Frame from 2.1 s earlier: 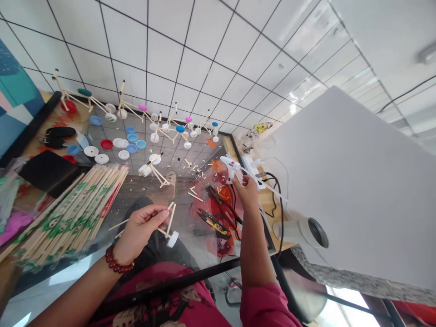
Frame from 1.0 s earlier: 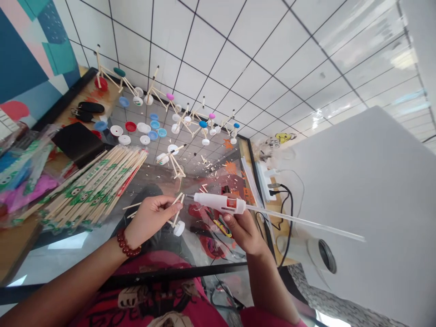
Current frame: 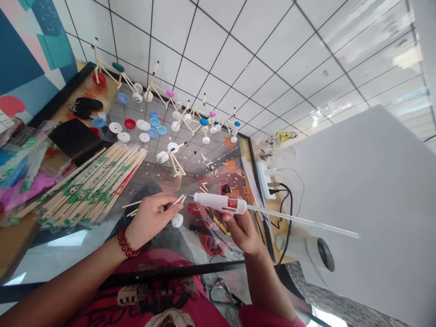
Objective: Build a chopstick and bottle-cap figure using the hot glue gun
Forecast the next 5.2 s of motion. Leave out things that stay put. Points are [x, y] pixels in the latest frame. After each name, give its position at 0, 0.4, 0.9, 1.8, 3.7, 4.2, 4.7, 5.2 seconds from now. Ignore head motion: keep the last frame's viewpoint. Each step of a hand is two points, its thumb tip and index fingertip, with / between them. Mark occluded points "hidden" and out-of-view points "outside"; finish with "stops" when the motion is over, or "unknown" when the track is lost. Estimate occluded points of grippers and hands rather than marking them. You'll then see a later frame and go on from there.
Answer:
white hot glue gun: [220, 203] [223, 212] [228, 215] [226, 217] [223, 214] [221, 215] [227, 211] [222, 211]
triangular chopstick frame with two white cap wheels: [176, 208] [171, 195] [171, 196] [171, 198] hidden hidden [177, 221] [169, 220]
left hand: [183, 204]/[182, 211] [171, 200]/[178, 200] stops
right hand: [224, 216]/[214, 208] [229, 225]/[219, 213] [233, 227]/[224, 217] [230, 228]/[222, 219] [226, 227]/[220, 214] [226, 227]/[222, 216] [230, 224]/[225, 208] [226, 226]/[221, 211]

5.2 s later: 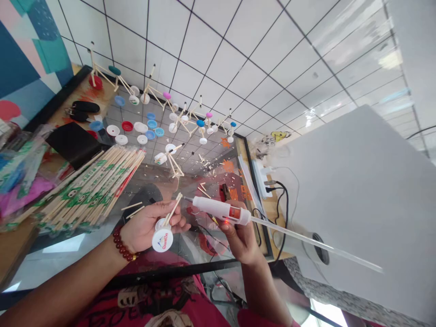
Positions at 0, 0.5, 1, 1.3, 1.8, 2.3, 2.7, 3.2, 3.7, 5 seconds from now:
triangular chopstick frame with two white cap wheels: [169, 220] [161, 213] [161, 213] [162, 213] [161, 213] [162, 214] [162, 214] [162, 214] [163, 215] [177, 214]
right hand: [224, 224]/[219, 210] [219, 222]/[217, 208] [216, 221]/[212, 207] [218, 221]/[215, 211] [217, 220]/[213, 209] [216, 222]/[213, 213] [216, 221]/[214, 213] [215, 224]/[208, 214] [215, 220]/[210, 208] [224, 214]/[213, 209]

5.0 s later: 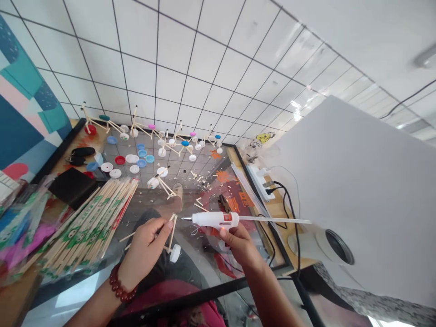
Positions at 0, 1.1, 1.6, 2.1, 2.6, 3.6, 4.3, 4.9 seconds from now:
white hot glue gun: [215, 219] [237, 171] stops
triangular chopstick frame with two white cap wheels: [171, 238] [176, 230] [172, 224] [169, 216] [186, 208] [170, 209] stops
left hand: [173, 222]/[168, 240] [178, 223]/[174, 234] [172, 216]/[171, 231] [172, 214]/[172, 216] [176, 193]/[171, 196] [168, 203]/[170, 193] [177, 204]/[170, 196] [178, 202]/[172, 195]
right hand: [217, 229]/[209, 225] [227, 175]/[228, 172] [220, 211]/[218, 209] [172, 218]/[172, 223] [190, 207]/[190, 212] [174, 212]/[175, 214] [173, 210]/[170, 209] [173, 208]/[171, 211]

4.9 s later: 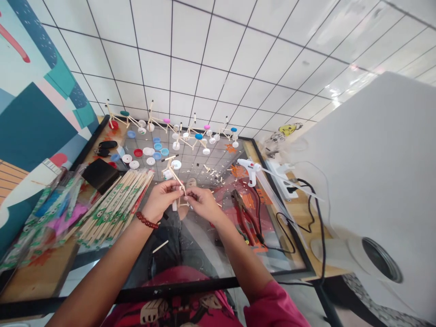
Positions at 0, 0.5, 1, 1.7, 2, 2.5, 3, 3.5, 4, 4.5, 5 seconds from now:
left hand: [190, 192]/[185, 185] [189, 194]/[184, 189] [189, 194]/[185, 191] [175, 183]/[168, 188] [177, 182]/[174, 183] [190, 180]/[183, 186] [189, 180]/[184, 184] [182, 181]/[180, 187] [157, 172]/[151, 173] [148, 168]/[146, 174] [152, 171]/[153, 169]
right hand: [185, 198]/[184, 200] [185, 199]/[186, 201] [186, 197]/[185, 200] [187, 196]/[186, 198] [188, 196]/[186, 199] [189, 196]/[186, 199] [190, 196]/[185, 198] [191, 198]/[192, 187] [205, 201]/[203, 199] [201, 205]/[197, 196] [197, 204]/[197, 194]

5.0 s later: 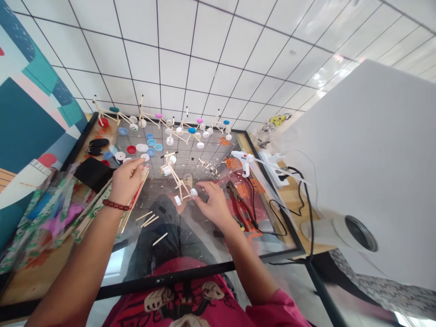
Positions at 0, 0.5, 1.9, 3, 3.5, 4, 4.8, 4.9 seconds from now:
triangular chopstick frame with two white cap wheels: [184, 193] [183, 192] [182, 181] stops
chopstick fork with handlebar and white cap wheel: [170, 168] [171, 167] [154, 171] [154, 170] [153, 170] [153, 173] stops
left hand: [146, 167]/[147, 166] [174, 163]/[170, 150] [163, 175]/[158, 164] [170, 172]/[162, 172] [169, 174]/[162, 172] [166, 184]/[158, 163] [166, 188]/[159, 165] [164, 189]/[158, 164]
right hand: [194, 196]/[193, 187] [178, 195]/[183, 189] [177, 183]/[176, 183] [179, 179]/[177, 180] [178, 180]/[178, 170] [180, 185]/[181, 167] [183, 186]/[181, 174] [183, 186]/[181, 174]

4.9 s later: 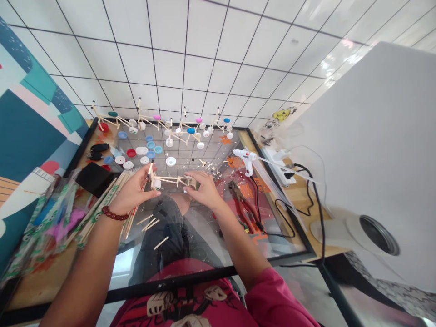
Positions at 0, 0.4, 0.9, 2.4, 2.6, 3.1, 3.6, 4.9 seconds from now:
left hand: [163, 193]/[157, 167] [162, 195]/[158, 171] [162, 195]/[158, 172] [165, 192]/[160, 171] [166, 194]/[160, 171] [166, 195]/[163, 175] [166, 197]/[161, 172] [167, 195]/[163, 171]
right hand: [184, 188]/[181, 176] [186, 189]/[182, 178] [186, 189]/[184, 178] [190, 196]/[186, 169] [187, 194]/[185, 169] [185, 186]/[181, 179] [188, 192]/[185, 176] [184, 190]/[187, 188]

